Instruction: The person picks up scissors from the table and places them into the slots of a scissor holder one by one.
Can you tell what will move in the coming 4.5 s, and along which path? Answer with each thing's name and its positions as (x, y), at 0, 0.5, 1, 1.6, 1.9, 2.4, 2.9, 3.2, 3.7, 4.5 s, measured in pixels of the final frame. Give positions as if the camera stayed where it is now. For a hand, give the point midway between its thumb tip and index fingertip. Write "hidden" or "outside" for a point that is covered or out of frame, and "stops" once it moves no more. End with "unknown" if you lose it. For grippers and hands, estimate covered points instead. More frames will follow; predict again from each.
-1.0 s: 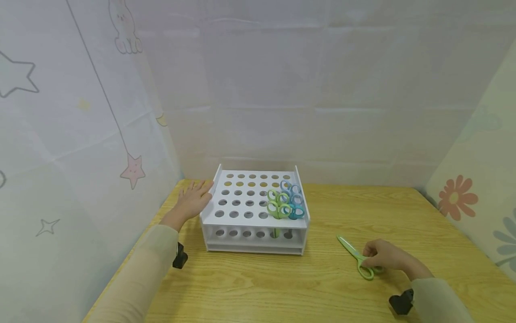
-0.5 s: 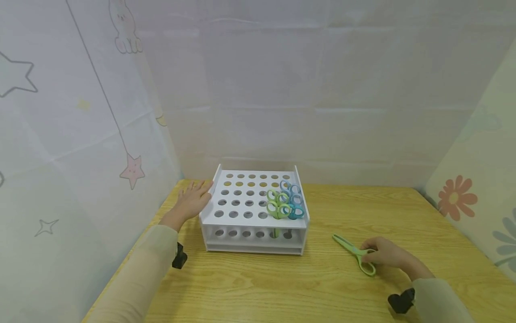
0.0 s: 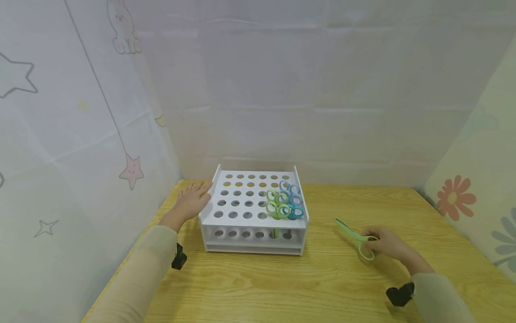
light green scissors: (357, 238) (356, 215) (351, 198) (344, 180) (336, 174) (328, 166) (318, 160) (314, 157) (303, 161) (295, 166)
right hand: (368, 243) (365, 221) (361, 200) (353, 180) (347, 173) (338, 165) (330, 158) (325, 155) (315, 153) (306, 156)

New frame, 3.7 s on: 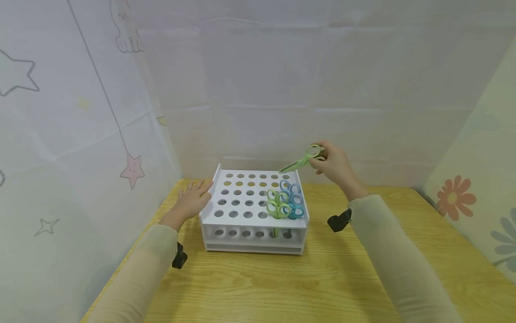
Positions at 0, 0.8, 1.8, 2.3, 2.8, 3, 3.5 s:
light green scissors: (304, 161) (296, 166) (287, 174) (284, 179) (283, 181) stops
right hand: (315, 153) (306, 156) (296, 164) (293, 169) (291, 172) stops

